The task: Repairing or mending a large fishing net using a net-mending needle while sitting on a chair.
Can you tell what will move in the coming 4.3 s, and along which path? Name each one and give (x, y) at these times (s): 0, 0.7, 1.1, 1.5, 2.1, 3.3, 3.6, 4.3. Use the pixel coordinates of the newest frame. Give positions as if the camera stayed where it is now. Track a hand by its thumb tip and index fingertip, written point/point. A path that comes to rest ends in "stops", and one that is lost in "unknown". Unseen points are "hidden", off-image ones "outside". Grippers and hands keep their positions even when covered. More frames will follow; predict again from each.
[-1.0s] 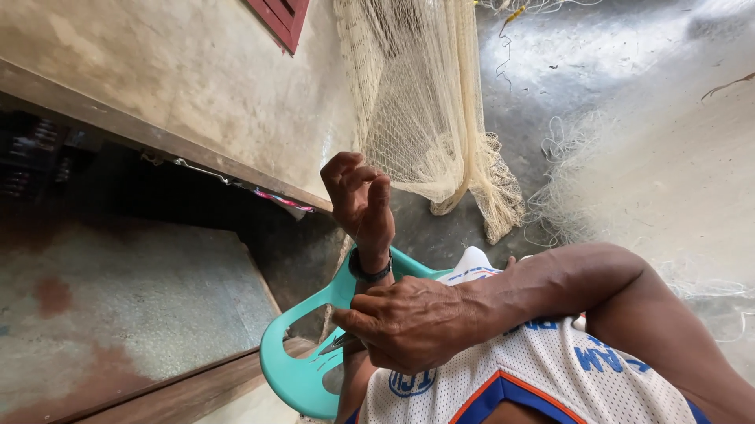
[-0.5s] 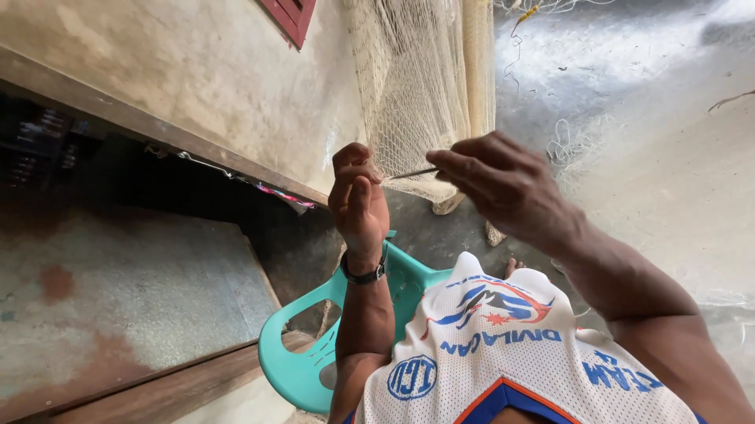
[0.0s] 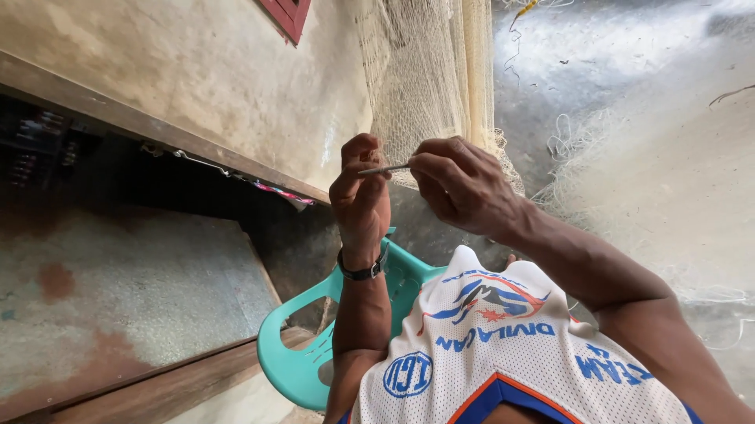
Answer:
net-mending needle: (407, 166) (429, 154) (481, 152) (440, 141) (439, 141) (400, 158) (499, 201) hidden
cream fishing net: (431, 94) (430, 77) (441, 91) (432, 94) (428, 93) (436, 80) (436, 96) (437, 105)
left hand: (379, 174)/(387, 176) (412, 141)/(406, 140) (404, 144)/(407, 146) (400, 150)/(401, 149) (405, 151)/(406, 148) (416, 161)/(413, 164) (414, 146)/(408, 147) (388, 158)/(386, 158)
right hand: (420, 169)/(406, 165) (424, 149)/(419, 135) (472, 153)/(455, 141) (448, 143)/(428, 131) (446, 144)/(431, 133) (401, 165)/(396, 146) (509, 227)/(504, 207) (437, 260)/(421, 251)

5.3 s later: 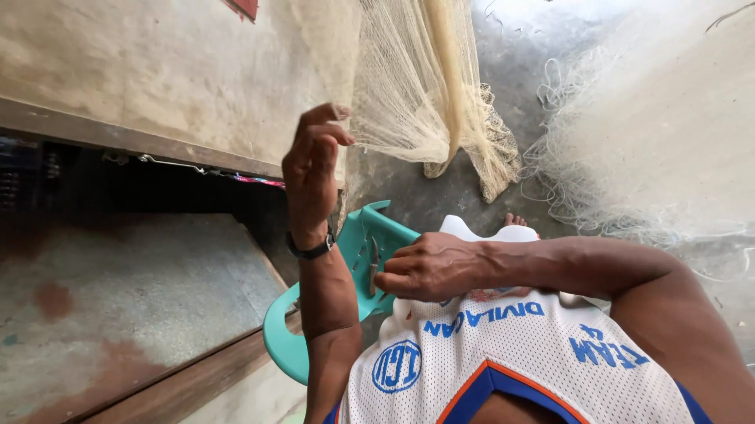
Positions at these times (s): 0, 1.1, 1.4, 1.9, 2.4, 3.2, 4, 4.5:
net-mending needle: hidden (363, 317) (370, 256) (383, 136) (347, 135) (386, 96) (355, 72) (367, 113)
cream fishing net: (413, 88) (385, 98) (376, 96) (377, 71) (387, 53) (375, 89) (366, 115) (357, 103)
left hand: (327, 135)/(343, 149) (356, 160)/(350, 145) (333, 163)/(343, 150) (341, 153)/(343, 145) (357, 148)/(355, 144) (357, 138)/(352, 129) (350, 145)/(342, 142) (349, 179)/(349, 176)
right hand: (381, 284)/(384, 280) (381, 323)/(341, 304) (400, 260)/(362, 258) (384, 142)/(377, 134) (340, 138)/(327, 128) (348, 120)/(332, 129) (315, 112)/(361, 116) (340, 162)/(352, 163)

